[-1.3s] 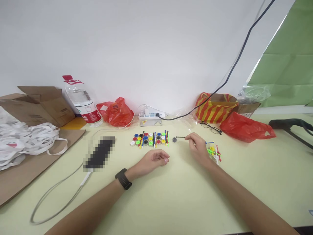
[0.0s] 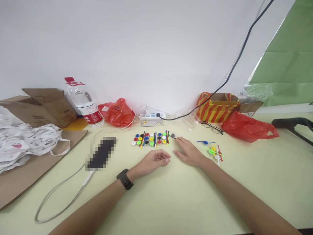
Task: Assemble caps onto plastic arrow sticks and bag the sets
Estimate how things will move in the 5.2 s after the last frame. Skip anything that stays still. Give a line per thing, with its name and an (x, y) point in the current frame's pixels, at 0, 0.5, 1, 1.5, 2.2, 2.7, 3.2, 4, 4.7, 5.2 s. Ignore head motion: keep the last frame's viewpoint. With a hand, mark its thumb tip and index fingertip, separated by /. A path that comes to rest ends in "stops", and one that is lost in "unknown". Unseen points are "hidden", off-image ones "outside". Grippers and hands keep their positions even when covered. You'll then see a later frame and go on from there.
black plastic arrow stick: (172, 136) (169, 128) (175, 137) (165, 147) (168, 145) (165, 154) (168, 155) (165, 160) (166, 162) (168, 155)
black round cap: (173, 135) (171, 136) (175, 142) (167, 152) (164, 152) (166, 154) (167, 154) (166, 158) (167, 156) (167, 154)
left hand: (171, 161)/(171, 160) (171, 162)/(170, 160) (169, 160)/(169, 158) (167, 156)/(168, 155) (167, 158)/(166, 152) (169, 159)/(168, 153) (170, 161)/(169, 155) (166, 161)/(169, 158) (169, 158)/(169, 156) (166, 156)/(165, 153)
right hand: (176, 152)/(173, 142) (172, 139)/(170, 132) (180, 142)/(177, 144) (174, 154)/(168, 154) (178, 152)/(172, 151) (172, 158)/(171, 156) (173, 157)/(172, 159) (174, 160)/(172, 163) (175, 154)/(172, 153) (177, 156)/(178, 164)

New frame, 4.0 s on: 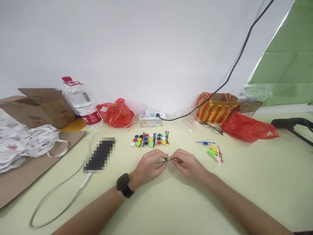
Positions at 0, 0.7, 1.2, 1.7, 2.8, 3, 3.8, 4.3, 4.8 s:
black plastic arrow stick: (165, 161) (166, 163) (168, 156) (165, 155) (157, 146) (156, 145) (156, 144) (156, 144) (158, 147)
black round cap: (166, 159) (167, 157) (167, 156) (164, 154) (156, 146) (156, 145) (156, 144) (156, 144) (157, 147)
blue arrow with cap: (205, 143) (205, 143) (205, 143) (205, 143) (173, 167) (167, 165) (167, 165) (168, 164) (169, 174)
white arrow with cap: (217, 155) (217, 155) (217, 155) (217, 155) (217, 155) (217, 155) (176, 160) (175, 162) (174, 164)
green arrow with cap: (210, 153) (210, 153) (210, 153) (210, 153) (178, 168) (176, 172) (176, 173) (169, 172) (167, 181)
yellow arrow with cap: (213, 149) (213, 149) (213, 149) (213, 149) (173, 159) (174, 167) (174, 164) (174, 165) (175, 173)
red arrow with cap: (220, 155) (220, 155) (220, 155) (220, 155) (189, 166) (182, 168) (182, 167) (182, 167) (181, 172)
left hand: (166, 163)/(169, 160) (169, 160)/(169, 157) (166, 157)/(164, 154) (165, 151)/(165, 151) (155, 143)/(158, 144) stops
right hand: (174, 161)/(172, 164) (176, 155)/(172, 154) (178, 157)/(178, 165) (179, 151)/(184, 163) (179, 171)/(171, 170) (179, 174)/(169, 165) (174, 164)/(170, 152) (173, 174)/(166, 158) (173, 184)/(165, 169)

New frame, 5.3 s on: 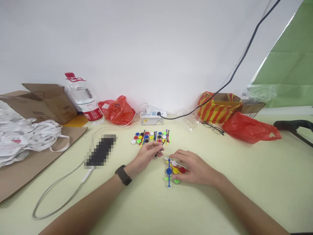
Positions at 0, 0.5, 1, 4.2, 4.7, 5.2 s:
black plastic arrow stick: (159, 151) (166, 158) (171, 163) (168, 165) stops
black round cap: (158, 152) (165, 158) hidden (167, 165) stops
green arrow with cap: (176, 181) (175, 181) (172, 168) (173, 173) stops
left hand: (163, 146)/(163, 146) (172, 168)/(175, 154) (168, 175)/(181, 159) (175, 177)/(179, 165) stops
right hand: (173, 180)/(169, 162) (176, 189)/(176, 168) (174, 174)/(179, 163) unknown

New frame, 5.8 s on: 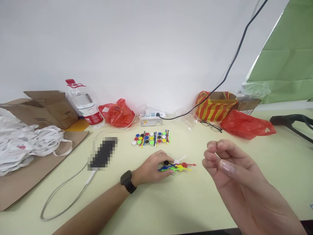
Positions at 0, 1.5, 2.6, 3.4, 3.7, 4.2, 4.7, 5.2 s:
small clear plastic bag: (190, 119) hidden (166, 128) (169, 132) (168, 131) (168, 131) (164, 109) (174, 127)
left hand: (175, 173)/(177, 163) (208, 138)/(216, 145) (163, 120)/(161, 123) (159, 123)/(156, 127) (161, 133)/(162, 129) (166, 125)/(164, 125) (158, 103)/(157, 105) (161, 112)/(160, 109)

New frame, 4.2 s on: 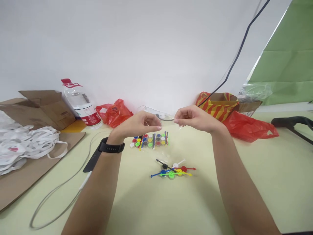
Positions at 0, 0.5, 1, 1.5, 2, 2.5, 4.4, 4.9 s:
small clear plastic bag: (167, 134) (163, 111) (173, 129) (175, 127) (167, 118) (170, 120) (168, 135) (170, 130)
left hand: (164, 129)/(162, 128) (156, 105)/(155, 106) (159, 114)/(159, 111) (173, 131)/(171, 128) (164, 117)/(170, 116) (166, 121)/(166, 123) (177, 149)/(178, 149) (164, 131)/(169, 135)
right hand: (175, 124)/(177, 126) (177, 129)/(174, 124) (181, 121)/(173, 112) (177, 121)/(170, 112) (173, 138)/(166, 104) (177, 127)/(164, 116) (172, 142)/(157, 133) (173, 119)/(164, 109)

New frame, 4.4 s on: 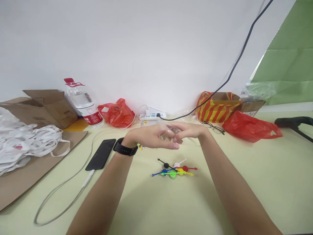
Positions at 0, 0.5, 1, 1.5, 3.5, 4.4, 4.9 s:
black plastic arrow stick: (166, 165) (166, 165) (166, 165) (166, 165) (171, 111) (147, 140) hidden
black round cap: (166, 165) (166, 165) (166, 165) (166, 165) (171, 111) (147, 140) hidden
small clear plastic bag: (170, 134) (173, 129) (168, 124) (167, 133) hidden (150, 137) (150, 137)
left hand: (180, 148)/(180, 148) (166, 130)/(171, 135) (158, 127)/(163, 129) (159, 129)/(163, 132) unknown
right hand: (174, 141)/(160, 132) (176, 118)/(167, 108) (173, 125)/(168, 117) (174, 131)/(175, 130) (178, 105)/(177, 104) (174, 164)/(170, 157) (157, 179)/(156, 174)

